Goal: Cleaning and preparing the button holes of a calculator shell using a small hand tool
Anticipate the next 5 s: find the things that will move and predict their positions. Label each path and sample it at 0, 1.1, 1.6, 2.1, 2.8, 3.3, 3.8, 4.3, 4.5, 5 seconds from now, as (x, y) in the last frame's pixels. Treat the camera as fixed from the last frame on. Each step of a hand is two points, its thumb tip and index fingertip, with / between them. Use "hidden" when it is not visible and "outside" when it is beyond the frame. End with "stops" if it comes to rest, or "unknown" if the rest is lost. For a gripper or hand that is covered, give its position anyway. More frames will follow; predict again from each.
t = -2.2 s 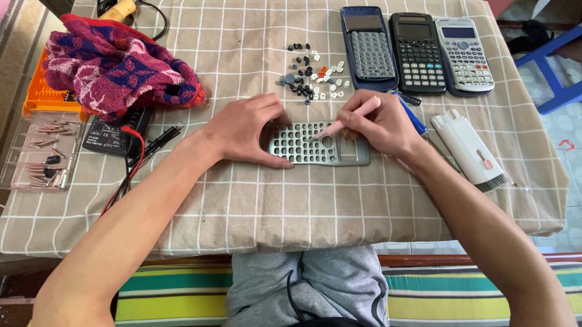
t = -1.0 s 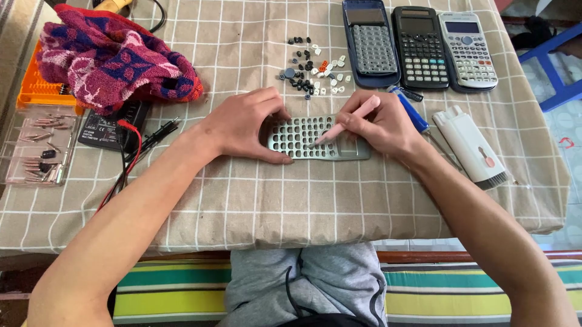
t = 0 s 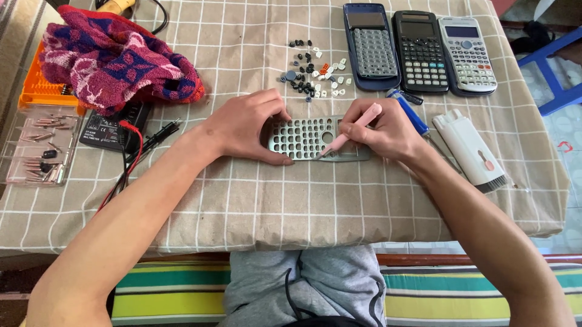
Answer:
pink pen-shaped cleaning tool: (350, 132) (352, 132) (347, 127) (347, 125) (354, 125) (348, 126) (343, 121) (343, 122) (354, 121) (348, 118)
right hand: (339, 127)/(340, 135) (343, 124)/(344, 132) (337, 120)/(338, 127) (337, 116)/(339, 124) (343, 120)/(346, 127) (339, 117)/(340, 124) (335, 114)/(336, 120) (337, 115)/(338, 122) (345, 115)/(346, 122) (340, 111)/(340, 117)

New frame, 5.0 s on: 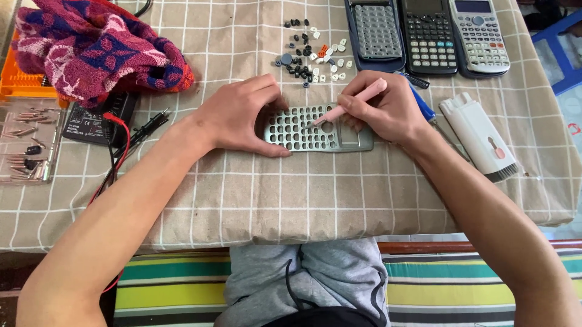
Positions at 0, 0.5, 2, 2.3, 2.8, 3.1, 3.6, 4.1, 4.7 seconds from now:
right hand: (339, 97)/(339, 104) (345, 97)/(347, 104) (344, 90)/(345, 98) (344, 90)/(346, 98) (343, 92)/(343, 99) (348, 89)/(349, 98) (341, 86)/(346, 97) stops

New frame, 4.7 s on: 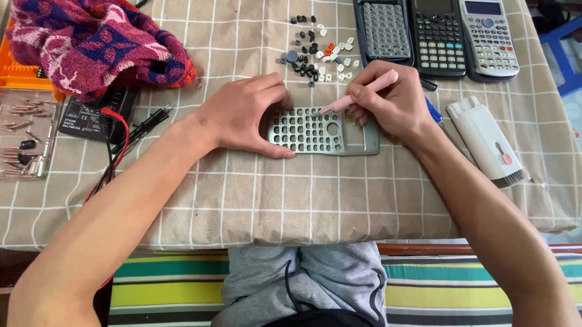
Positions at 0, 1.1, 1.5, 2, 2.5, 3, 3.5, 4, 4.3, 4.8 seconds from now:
pink pen-shaped cleaning tool: (356, 94) (368, 88) (361, 88) (363, 88) (361, 93) (360, 95) (361, 99) (360, 107) (360, 102) (364, 106)
right hand: (351, 85)/(354, 96) (357, 79)/(358, 89) (353, 80)/(353, 90) (354, 78)/(355, 88) (354, 84)/(352, 89) (355, 87)/(353, 91) (353, 90)/(352, 94) (352, 96)/(351, 104) (354, 93)/(354, 101) (351, 93)/(358, 113)

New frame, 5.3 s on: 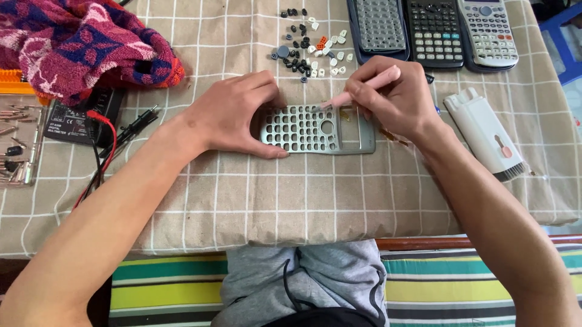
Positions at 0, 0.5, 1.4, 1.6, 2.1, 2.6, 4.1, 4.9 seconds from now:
pink pen-shaped cleaning tool: (358, 90) (354, 107) (350, 113) (353, 118) (353, 117) (353, 113) (349, 99) (347, 119)
right hand: (348, 84)/(351, 97) (340, 94)/(348, 111) (341, 101)/(343, 113) (339, 105)/(342, 119) (335, 110)/(339, 121) (339, 106)/(343, 120) (337, 87)/(342, 101) (332, 112)/(341, 124)

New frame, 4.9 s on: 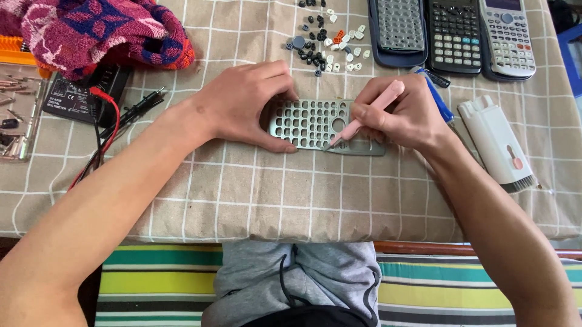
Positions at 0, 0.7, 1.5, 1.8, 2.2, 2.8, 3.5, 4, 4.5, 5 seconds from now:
pink pen-shaped cleaning tool: (364, 116) (369, 117) (368, 110) (370, 109) (368, 108) (371, 110) (370, 106) (370, 103) (378, 102) (372, 101)
right hand: (349, 107)/(356, 121) (355, 106)/(361, 119) (355, 98)/(361, 111) (359, 96)/(364, 108) (356, 97)/(361, 108) (359, 96)/(363, 108) (358, 90)/(364, 107) (360, 92)/(362, 103) stops

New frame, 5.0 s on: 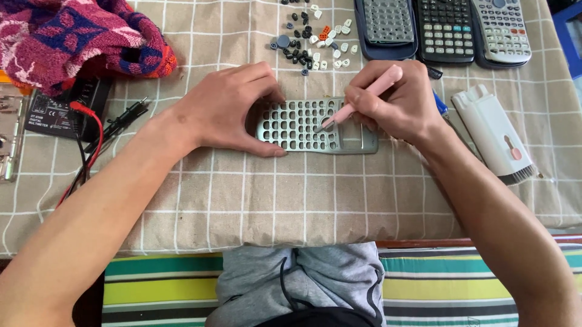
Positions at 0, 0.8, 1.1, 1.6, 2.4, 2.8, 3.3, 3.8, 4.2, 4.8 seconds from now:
right hand: (348, 89)/(352, 100) (345, 85)/(349, 98) (347, 82)/(353, 98) (349, 81)/(355, 96) (353, 94)/(352, 101) (358, 92)/(358, 106) (367, 90)/(364, 103) (355, 91)/(351, 99) (350, 86)/(351, 98) (356, 84)/(353, 91)

